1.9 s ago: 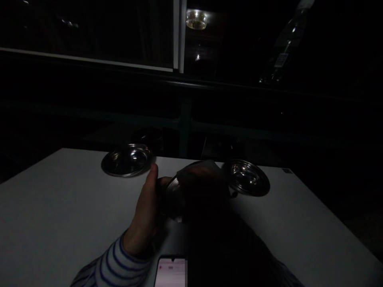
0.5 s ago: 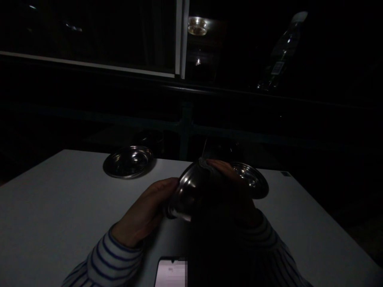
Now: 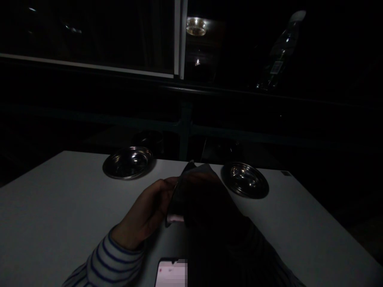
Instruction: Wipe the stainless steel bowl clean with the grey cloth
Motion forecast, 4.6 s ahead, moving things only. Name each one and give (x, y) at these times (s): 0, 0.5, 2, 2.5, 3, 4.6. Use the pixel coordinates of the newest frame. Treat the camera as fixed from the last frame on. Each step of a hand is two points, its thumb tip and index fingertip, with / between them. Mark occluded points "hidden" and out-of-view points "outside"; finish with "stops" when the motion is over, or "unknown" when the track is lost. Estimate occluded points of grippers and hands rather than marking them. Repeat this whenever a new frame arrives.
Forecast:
stainless steel bowl: (184, 194) hidden (181, 182) (182, 182) (182, 183) hidden
grey cloth: (200, 177) (193, 181) (194, 185) (193, 185) (195, 179) (197, 175)
right hand: (187, 205)/(179, 185) (172, 213)/(166, 198) (179, 205)/(173, 190) (177, 202)/(173, 187) (171, 211)/(163, 198) (183, 198)/(178, 180)

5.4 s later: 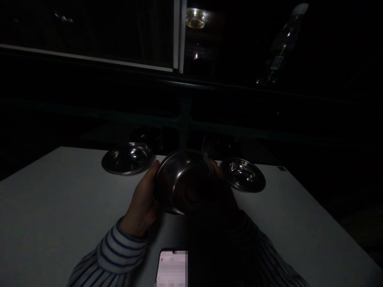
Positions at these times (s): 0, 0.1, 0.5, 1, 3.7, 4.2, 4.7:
stainless steel bowl: (183, 182) (189, 188) (189, 196) (186, 211) (185, 202) (190, 209) (179, 194)
grey cloth: (208, 163) (203, 162) (216, 178) (209, 184) (199, 190) (203, 177) (196, 196)
left hand: (162, 164)/(172, 166) (169, 168)/(180, 171) (164, 177)/(174, 175) (162, 188)/(174, 189) (160, 192)/(184, 194) (153, 190)/(186, 206) (147, 184)/(176, 204)
right hand: (209, 173)/(207, 155) (210, 172)/(201, 157) (219, 192)/(216, 169) (210, 200)/(204, 178) (176, 226)/(169, 202) (205, 186)/(193, 170) (167, 239)/(154, 218)

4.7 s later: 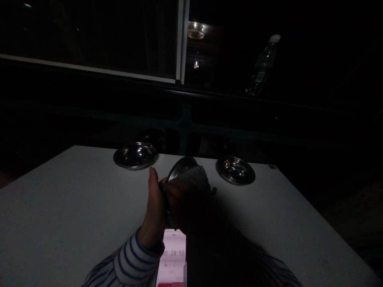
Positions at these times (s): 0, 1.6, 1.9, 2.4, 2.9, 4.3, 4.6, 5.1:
stainless steel bowl: (182, 177) (183, 184) (187, 189) (175, 170) (185, 165) (186, 168) (186, 167) (185, 170)
grey cloth: (194, 180) (204, 184) (198, 167) (213, 165) (206, 153) (200, 159) (190, 172) (200, 159)
left hand: (157, 169)/(179, 183) (163, 175)/(172, 172) (172, 174)/(180, 176) (155, 156)/(161, 156) (168, 151)/(174, 153) (168, 148)/(172, 156) (170, 150)/(173, 159) (172, 151)/(176, 163)
right hand: (172, 210)/(163, 194) (193, 195)/(189, 182) (204, 175)/(196, 163) (219, 158)/(211, 160) (207, 156)/(204, 148) (201, 168)/(196, 159) (189, 177)/(182, 170) (188, 175)/(189, 161)

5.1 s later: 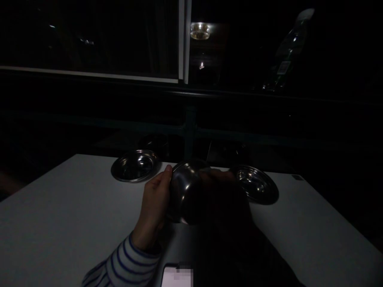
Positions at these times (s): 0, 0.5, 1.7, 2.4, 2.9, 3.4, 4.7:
stainless steel bowl: (189, 191) (192, 188) (175, 168) (177, 167) (179, 167) (176, 168) (176, 170)
grey cloth: (208, 175) (194, 194) (190, 192) (203, 190) (186, 195) (205, 186) (204, 184)
left hand: (173, 167)/(177, 180) (176, 168)/(179, 182) (143, 168)/(156, 160) unknown
right hand: (194, 197)/(194, 179) (191, 203)/(184, 190) (182, 211)/(176, 197) (195, 206)/(181, 191) (190, 209)/(182, 194) (195, 204)/(186, 190) (201, 201)/(194, 187)

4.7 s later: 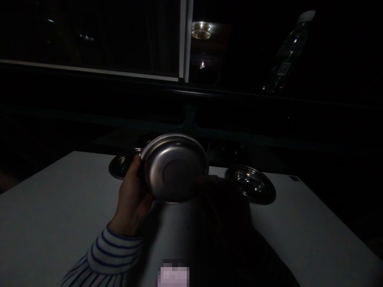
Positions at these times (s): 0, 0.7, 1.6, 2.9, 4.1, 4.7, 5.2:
stainless steel bowl: (175, 168) (178, 171) (181, 177) (187, 192) (186, 189) (186, 192) (183, 189)
grey cloth: (202, 183) (203, 182) (212, 178) (204, 174) stops
left hand: (142, 157)/(152, 153) (145, 157)/(153, 154) (153, 159)/(161, 160) (173, 164)/(175, 179) (170, 164)/(172, 181) (170, 164)/(171, 181) (167, 162)/(169, 177)
right hand: (199, 199)/(192, 185) (204, 196)/(199, 182) (213, 190)/(208, 177) (202, 191)/(193, 180) (204, 188)/(197, 177) (202, 193)/(194, 178) (206, 188)/(199, 177)

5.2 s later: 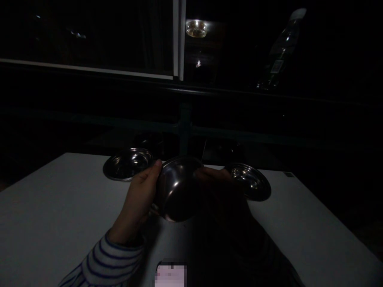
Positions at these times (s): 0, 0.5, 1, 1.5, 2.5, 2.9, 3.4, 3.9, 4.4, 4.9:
stainless steel bowl: (180, 188) (175, 185) (183, 193) (180, 187) (176, 183) (175, 182) (180, 184) (173, 176) (175, 175) (176, 173)
grey cloth: (202, 175) (204, 176) (204, 180) (201, 178) (205, 178) (205, 180) (208, 176) (197, 185) (193, 187) (200, 179)
left hand: (163, 161)/(166, 177) (158, 159)/(162, 174) (164, 162)/(166, 177) (161, 159)/(164, 173) (153, 157)/(160, 164) (148, 157)/(155, 161) (150, 158)/(159, 161) (149, 160)/(154, 160) unknown
right hand: (203, 187)/(195, 176) (205, 185)/(197, 176) (204, 191)/(194, 179) (205, 190)/(197, 177) (208, 189)/(200, 177) (208, 193)/(199, 179) (209, 191)/(201, 177) (206, 196)/(197, 180) (201, 199)/(190, 184) (200, 195)/(192, 181)

